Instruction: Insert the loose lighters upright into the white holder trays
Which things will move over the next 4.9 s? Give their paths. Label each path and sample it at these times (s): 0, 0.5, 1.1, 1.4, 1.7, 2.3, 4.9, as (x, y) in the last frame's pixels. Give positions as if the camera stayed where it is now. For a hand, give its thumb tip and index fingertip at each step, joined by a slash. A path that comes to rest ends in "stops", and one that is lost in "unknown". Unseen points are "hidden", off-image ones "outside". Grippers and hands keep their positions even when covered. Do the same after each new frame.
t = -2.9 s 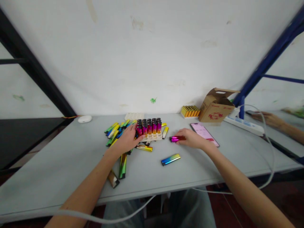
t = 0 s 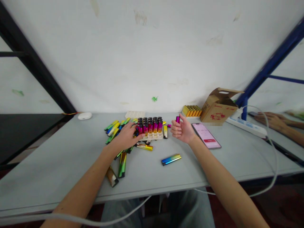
right hand: (178, 112)/(180, 126) (177, 115)/(179, 127) (174, 116)/(175, 126) (173, 118)/(174, 127) (172, 118)/(174, 127) (172, 116)/(171, 126) (169, 124)/(167, 117)

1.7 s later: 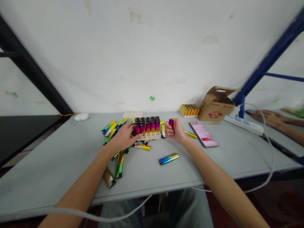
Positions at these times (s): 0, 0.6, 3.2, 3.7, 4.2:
magenta and gold lighter: (169, 126) (169, 126) (169, 126) (171, 126) (175, 119)
right hand: (169, 118)/(171, 127) (170, 116)/(168, 125) (167, 123)/(164, 116) (170, 127)/(170, 128) (173, 118)/(172, 118)

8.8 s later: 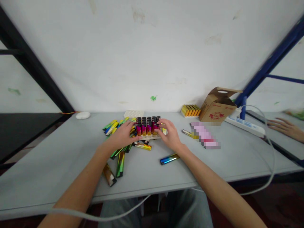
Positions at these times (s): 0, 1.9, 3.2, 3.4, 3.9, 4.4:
white tray of magenta lighters: (149, 129) (153, 129) (159, 125) (165, 121) (172, 116) (161, 123)
right hand: (156, 129)/(156, 124) (153, 141)/(156, 124) (159, 137)/(164, 121) (163, 131)/(169, 118) (170, 126)/(176, 116) (161, 134)/(166, 120)

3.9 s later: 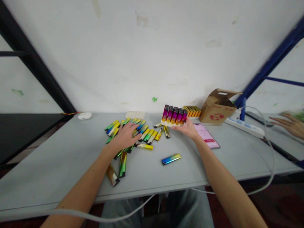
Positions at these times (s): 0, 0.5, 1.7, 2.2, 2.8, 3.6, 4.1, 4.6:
white tray of magenta lighters: (174, 117) (163, 123) (156, 129) (156, 129) (156, 129) (156, 129) (155, 129) (152, 130)
left hand: (140, 134)/(139, 127) (134, 128)/(135, 124) (141, 136)/(138, 127) (135, 131)/(132, 125) (122, 122)/(125, 120) (116, 119)/(116, 117) (134, 132)/(133, 126) (146, 141)/(144, 129)
right hand: (171, 127)/(177, 117) (162, 134)/(167, 121) (155, 142)/(159, 125) (155, 142)/(159, 125) (155, 142)/(158, 125) (158, 142)/(160, 128) (160, 142)/(161, 128) unknown

